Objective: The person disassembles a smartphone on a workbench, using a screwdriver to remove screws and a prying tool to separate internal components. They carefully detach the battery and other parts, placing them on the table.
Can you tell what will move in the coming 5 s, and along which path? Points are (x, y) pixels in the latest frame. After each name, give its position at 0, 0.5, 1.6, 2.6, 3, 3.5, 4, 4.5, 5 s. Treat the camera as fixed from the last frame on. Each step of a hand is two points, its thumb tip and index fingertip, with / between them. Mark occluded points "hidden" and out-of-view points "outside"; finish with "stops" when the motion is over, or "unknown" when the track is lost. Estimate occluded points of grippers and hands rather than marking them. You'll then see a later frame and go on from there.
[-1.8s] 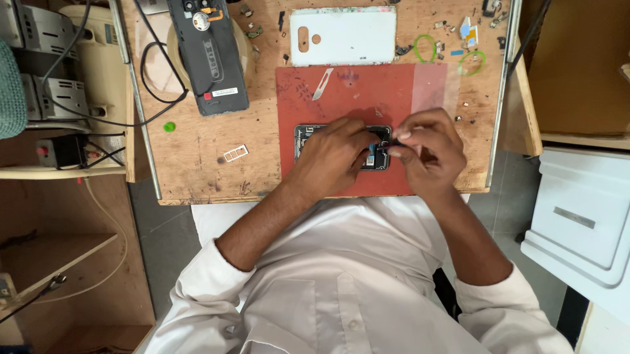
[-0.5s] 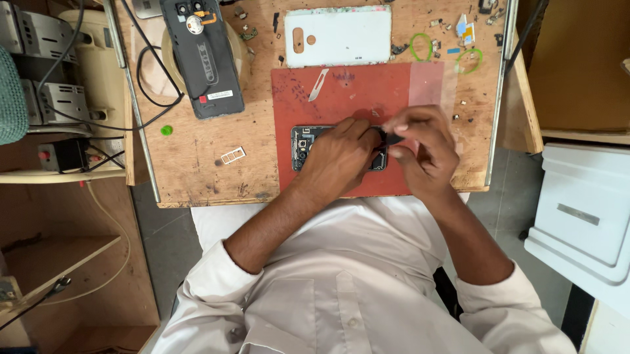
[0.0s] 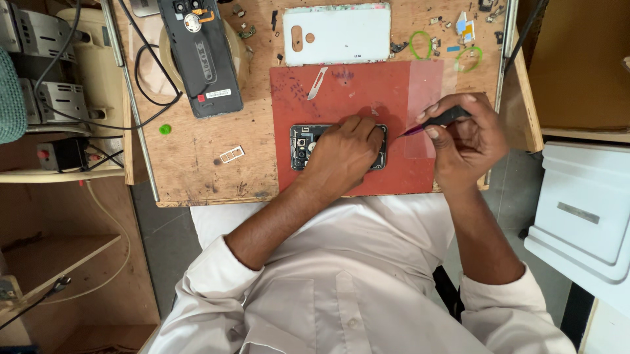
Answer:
black and purple precision screwdriver: (433, 122) (412, 127) (395, 138) (400, 132) (401, 134) (396, 137) (397, 132) (398, 131) (417, 129)
left hand: (361, 153)/(371, 141) (320, 114)/(325, 109) (331, 47)/(340, 31) (365, 145)/(374, 130) (368, 143)/(378, 130) (368, 143)/(377, 129) (369, 144)/(379, 129) (370, 143)/(378, 130) (376, 145)/(378, 143)
right hand: (422, 123)/(456, 95) (407, 129)/(429, 103) (388, 136)/(397, 134) (409, 141)/(409, 124) (395, 130)/(407, 117) (389, 136)/(405, 117) (402, 139)/(404, 121) (392, 135)/(403, 115) (412, 133)/(429, 108)

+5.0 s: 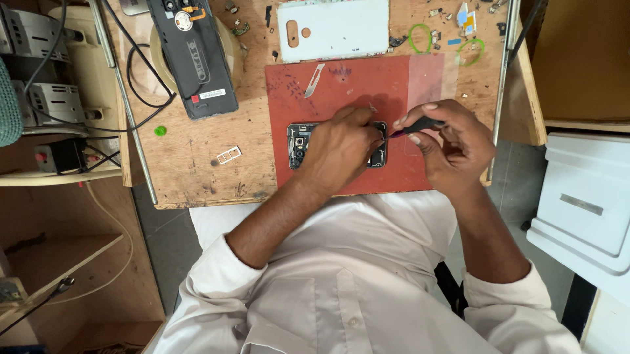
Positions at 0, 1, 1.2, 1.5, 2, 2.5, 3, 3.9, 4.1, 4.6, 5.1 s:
black and purple precision screwdriver: (415, 127) (393, 166) (392, 167) (391, 168) (390, 173) (394, 170) (386, 167) (392, 165) (394, 166) (392, 169) (416, 166)
left hand: (374, 144)/(376, 141) (377, 148)/(373, 146) (362, 154)/(374, 139) (366, 152)/(378, 138) (369, 155)/(377, 143) (368, 154)/(377, 144) (368, 152)/(376, 142) (368, 174)/(368, 162) (374, 174)/(374, 166) (382, 173)/(378, 163) (370, 169)/(369, 166)
right hand: (410, 131)/(427, 106) (389, 168)/(402, 163) (390, 167)/(399, 162) (385, 172)/(398, 166) (394, 174)/(384, 183) (385, 172)/(388, 171) (384, 191)/(388, 180) (387, 166)/(395, 151) (393, 173)/(397, 160) (394, 182)/(393, 174) (421, 163)/(435, 152)

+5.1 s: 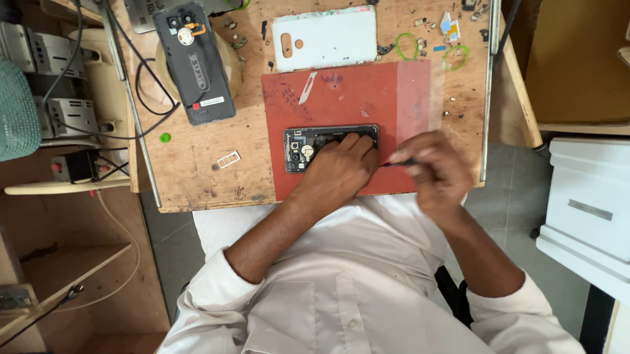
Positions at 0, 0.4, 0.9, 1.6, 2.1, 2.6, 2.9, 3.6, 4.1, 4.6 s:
black and purple precision screwdriver: (404, 163) (420, 130) (420, 134) (424, 137) (394, 116) (382, 120) (372, 121) (327, 135) (303, 133) (314, 137)
left hand: (364, 169)/(362, 166) (333, 108)/(338, 99) (327, 65)/(321, 54) (306, 181)/(296, 130) (311, 186)/(298, 133) (311, 184)/(299, 131) (311, 185)/(299, 132) (312, 187)/(297, 131) (311, 187)/(296, 131) (311, 166)/(304, 137)
right hand: (409, 161)/(420, 149) (427, 129)/(447, 93) (428, 131)/(446, 95) (418, 135)/(452, 114) (386, 115)/(415, 85) (373, 122)/(397, 96) (364, 125)/(388, 97) (315, 150)/(327, 123) (308, 140)/(302, 136) (318, 134)/(308, 126)

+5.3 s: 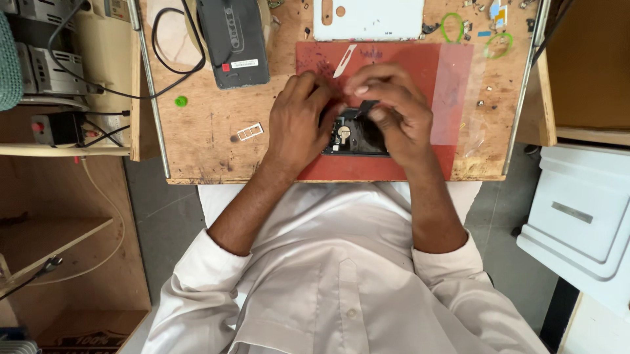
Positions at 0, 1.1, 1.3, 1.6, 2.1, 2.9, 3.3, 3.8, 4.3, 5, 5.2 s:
black and purple precision screwdriver: (361, 109) (364, 111) (364, 112) (388, 112) (366, 126) (360, 140) (356, 143) (373, 127) (375, 125) (360, 140) (372, 137)
left hand: (339, 108)/(335, 94) (353, 125)/(357, 95) (357, 119)/(360, 87) (351, 119)/(349, 111) (351, 113)/(349, 105) (345, 109)/(347, 100) (349, 86)/(352, 72) (374, 21)/(368, 9) (345, 99)/(351, 90) (346, 142)/(351, 134) (349, 143)/(352, 136)
right hand: (371, 112)/(359, 92) (360, 117)/(363, 99) (369, 111)/(360, 98) (381, 115)/(397, 83) (359, 127)/(368, 113) (343, 144)/(363, 137) (367, 141)/(363, 144) (364, 131)/(368, 124) (363, 142)/(369, 126) (369, 132)/(365, 138) (365, 136)/(371, 133)

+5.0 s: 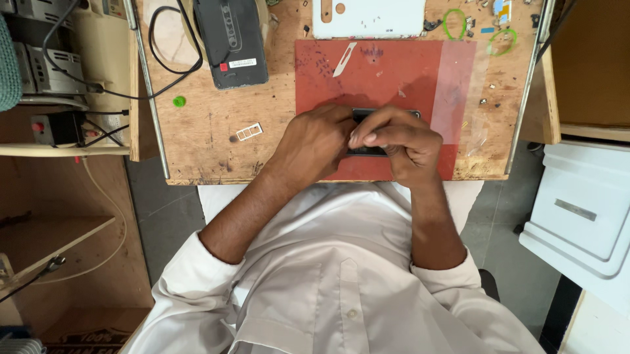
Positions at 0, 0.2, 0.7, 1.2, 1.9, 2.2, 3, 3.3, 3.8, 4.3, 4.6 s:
black and purple precision screwdriver: (359, 141) (371, 138) (415, 121) (432, 96) (358, 91) (353, 90) (365, 84) (359, 90) (318, 111) (322, 106) (322, 107)
left hand: (345, 142)/(350, 134) (348, 143)/(352, 136) (345, 154)/(350, 137) (372, 44)/(360, 23) (304, 117)/(318, 74) (318, 124)/(317, 107) (321, 113)/(318, 111) (320, 111)/(318, 108) (315, 116)/(313, 110) (318, 112)/(311, 108) (318, 110)/(314, 108)
right hand: (369, 133)/(364, 139) (364, 137)/(370, 134) (420, 128)/(432, 129) (451, 97)/(484, 71) (354, 91)/(362, 74) (349, 90)/(356, 66) (367, 81)/(383, 51) (358, 85)/(372, 60) (326, 106)/(311, 102) (323, 107)/(311, 106) (333, 106)/(316, 99)

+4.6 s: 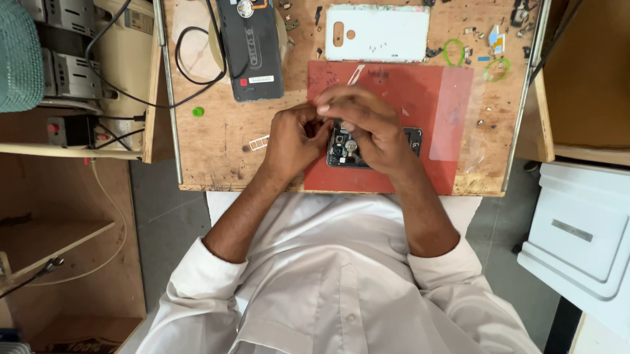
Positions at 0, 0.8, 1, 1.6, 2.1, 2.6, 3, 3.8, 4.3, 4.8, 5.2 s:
black and purple precision screwdriver: (335, 120) (340, 119) (345, 117) (340, 120) (346, 115) (356, 130) (341, 134) (338, 137) (336, 139) (338, 146) (337, 164)
left hand: (327, 123)/(324, 122) (327, 126)/(323, 122) (325, 126)/(327, 119) (325, 136)/(329, 122) (334, 129)/(334, 110) (331, 131)/(334, 111) (317, 126)/(319, 116) (326, 126)/(326, 114) (326, 127)/(327, 115) (325, 127)/(326, 116) (340, 92)/(340, 82)
right hand: (344, 120)/(330, 112) (344, 115)/(331, 108) (341, 112)/(336, 106) (342, 117)/(329, 113) (340, 112)/(342, 99) (357, 131)/(353, 111) (341, 138)/(334, 121) (339, 139)/(334, 128) (338, 140)/(332, 131) (320, 162)/(322, 148) (323, 182)/(314, 177)

